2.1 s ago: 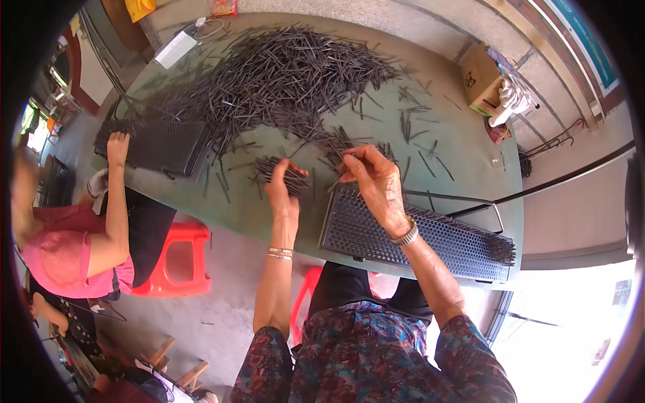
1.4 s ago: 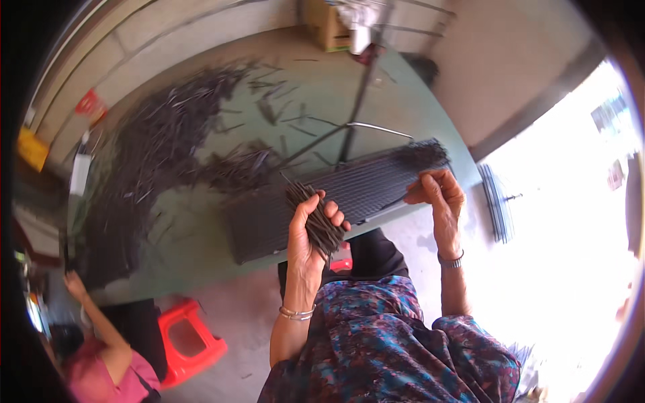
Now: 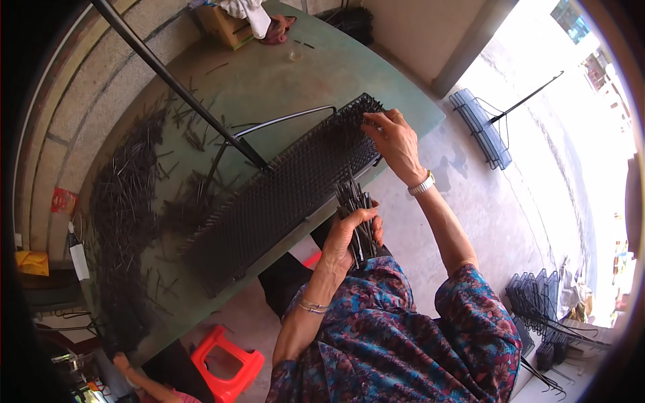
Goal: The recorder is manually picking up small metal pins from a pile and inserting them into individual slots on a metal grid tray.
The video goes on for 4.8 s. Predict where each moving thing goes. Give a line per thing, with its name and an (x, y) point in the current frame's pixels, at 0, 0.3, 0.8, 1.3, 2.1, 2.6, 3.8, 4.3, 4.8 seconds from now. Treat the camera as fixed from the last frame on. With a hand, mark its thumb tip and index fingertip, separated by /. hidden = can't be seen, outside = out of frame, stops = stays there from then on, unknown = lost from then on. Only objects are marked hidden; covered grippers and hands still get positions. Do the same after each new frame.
bundle of dark metal pins: (357, 218) (362, 222) (359, 222) (362, 224) (360, 229) (356, 266) hidden (356, 263) (352, 240)
left hand: (371, 209)/(374, 206) (377, 217)/(380, 211) (374, 211)/(378, 206) (375, 217)/(381, 212) (372, 219)/(379, 213) (371, 230)/(367, 213) (340, 220)/(353, 225) (351, 215)/(360, 226) (361, 226)/(370, 222)
right hand: (368, 128)/(369, 120) (362, 167)/(360, 171) (395, 112)/(394, 110) (392, 110)/(391, 107) (375, 118)/(372, 110) unknown

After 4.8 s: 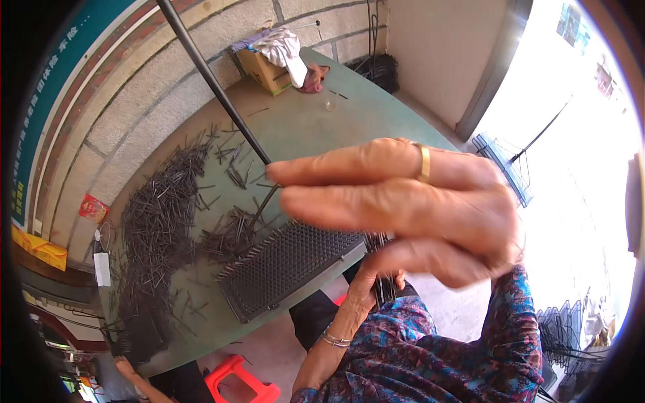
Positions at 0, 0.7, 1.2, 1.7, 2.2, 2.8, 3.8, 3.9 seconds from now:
bundle of dark metal pins: (382, 274) (377, 255) (383, 252) (387, 250) (394, 250) (395, 251) (399, 246) (399, 247)
left hand: (390, 261)/(398, 258) (390, 247)/(397, 240) (396, 244)/(400, 236) (399, 241)/(403, 236) (407, 242)/(410, 236) (408, 244)/(411, 238) (411, 236)/(412, 237) (411, 237)/(412, 237)
right hand: (374, 276)/(315, 214) (383, 221)/(379, 219) (390, 215)/(388, 219) (428, 161)/(428, 158) (412, 158)/(413, 155) (401, 203)/(398, 200) (419, 159)/(422, 159) (417, 160)/(420, 160)

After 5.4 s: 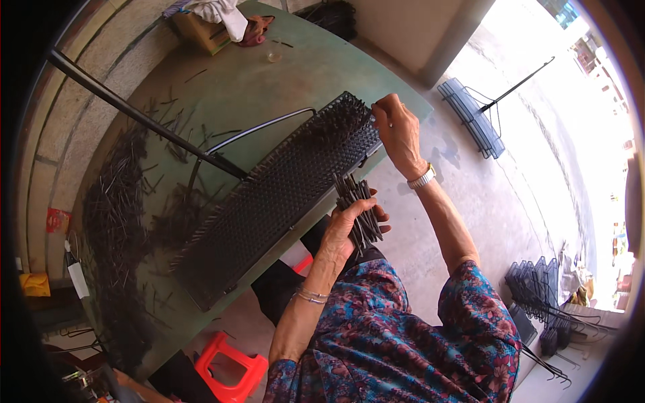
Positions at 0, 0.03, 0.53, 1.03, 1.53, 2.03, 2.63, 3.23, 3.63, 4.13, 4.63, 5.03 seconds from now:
single dark metal pin: hidden hidden hidden (365, 174) (370, 111) hidden hidden hidden hidden hidden hidden hidden
left hand: (372, 200)/(373, 193) (372, 200)/(373, 193) (371, 202)/(373, 196) (374, 202)/(374, 193) (378, 204)/(378, 195) (375, 205)/(375, 197) (377, 208)/(374, 202) (373, 200)/(375, 194) (373, 201)/(375, 197) (375, 206)/(378, 199) (368, 198)/(369, 193) (352, 188)/(356, 183)
right hand: (380, 107)/(384, 106) (378, 107)/(381, 106) (363, 139)/(370, 133) (369, 160)/(371, 159) (374, 107)/(378, 105) (361, 150)/(366, 146) (359, 172)/(363, 169) (369, 107)/(375, 106) (358, 118)/(364, 113) (360, 169)/(362, 172) (371, 114)/(373, 113) (362, 134)/(365, 128)

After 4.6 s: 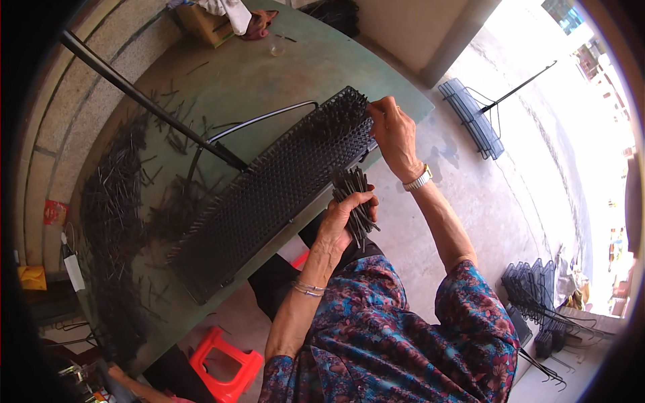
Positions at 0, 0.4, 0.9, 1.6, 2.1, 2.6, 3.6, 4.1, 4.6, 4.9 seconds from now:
bundle of dark metal pins: (355, 206) (349, 201) (341, 193) (335, 205) stops
left hand: (369, 193)/(370, 188) (354, 182)/(357, 178) (341, 174)/(346, 169) (351, 195)/(353, 190) (339, 184)/(344, 185) (343, 187)/(346, 187) (350, 190)/(352, 191) (345, 186)/(347, 186) (347, 189)/(350, 191) (349, 190)/(351, 192)
right hand: (375, 109)/(377, 109) (365, 129)/(368, 123) (384, 179)/(360, 169) (348, 173)/(344, 173) (366, 121)/(369, 115) (353, 117)/(353, 112) (344, 165)/(344, 165) (374, 119)/(374, 116) (353, 129)/(351, 120) (355, 153)/(353, 150)

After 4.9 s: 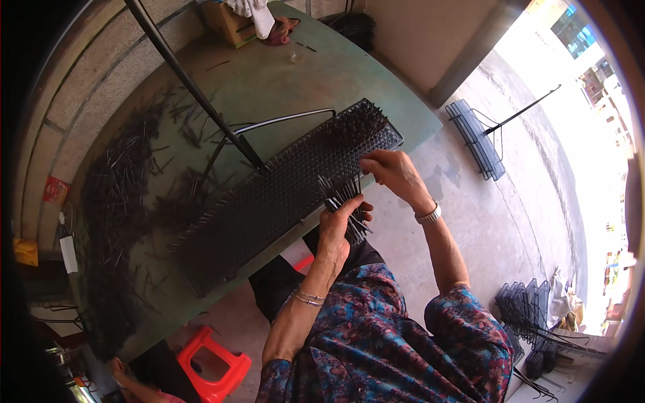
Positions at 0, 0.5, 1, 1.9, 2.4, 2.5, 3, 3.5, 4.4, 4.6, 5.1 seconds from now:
bundle of dark metal pins: (344, 208) (342, 208) (341, 209) (331, 210) (335, 212) (336, 212) (336, 213) (332, 212) stops
left hand: (359, 196)/(361, 198) (352, 192)/(355, 193) (353, 193)/(355, 194) (347, 197)/(348, 193) (342, 191)/(348, 190) (343, 191)/(349, 188) (344, 196)/(350, 195) (342, 195)/(347, 198) (339, 195)/(345, 199) (338, 193)/(343, 196) (340, 193)/(344, 192)
right hand: (367, 162)/(365, 159) (378, 129)/(380, 126) (362, 146)/(362, 140) (344, 177)/(346, 179) (348, 120)/(350, 118) (344, 117)/(345, 115) (343, 118)/(344, 117) (341, 118)/(343, 117) (330, 129)/(329, 125) (331, 127)/(330, 122) (335, 182)/(334, 178)

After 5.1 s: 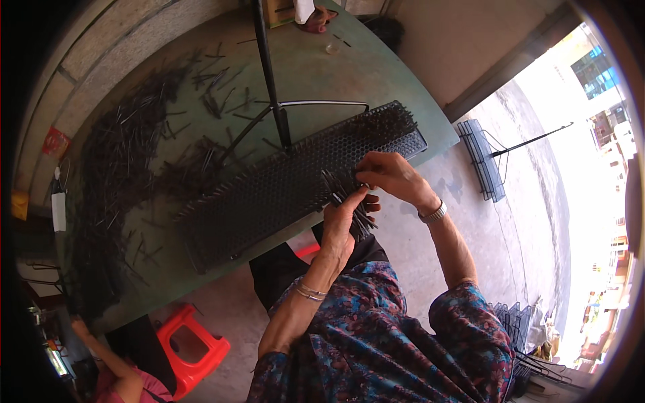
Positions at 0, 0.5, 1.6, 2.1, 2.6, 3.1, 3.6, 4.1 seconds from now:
right hand: (361, 175)/(359, 171) (369, 172)/(367, 172) (381, 119)/(382, 117) (372, 125)/(372, 120) (371, 127)/(371, 119) (368, 175)/(366, 174) (397, 133)/(398, 132) (391, 131)/(393, 130)

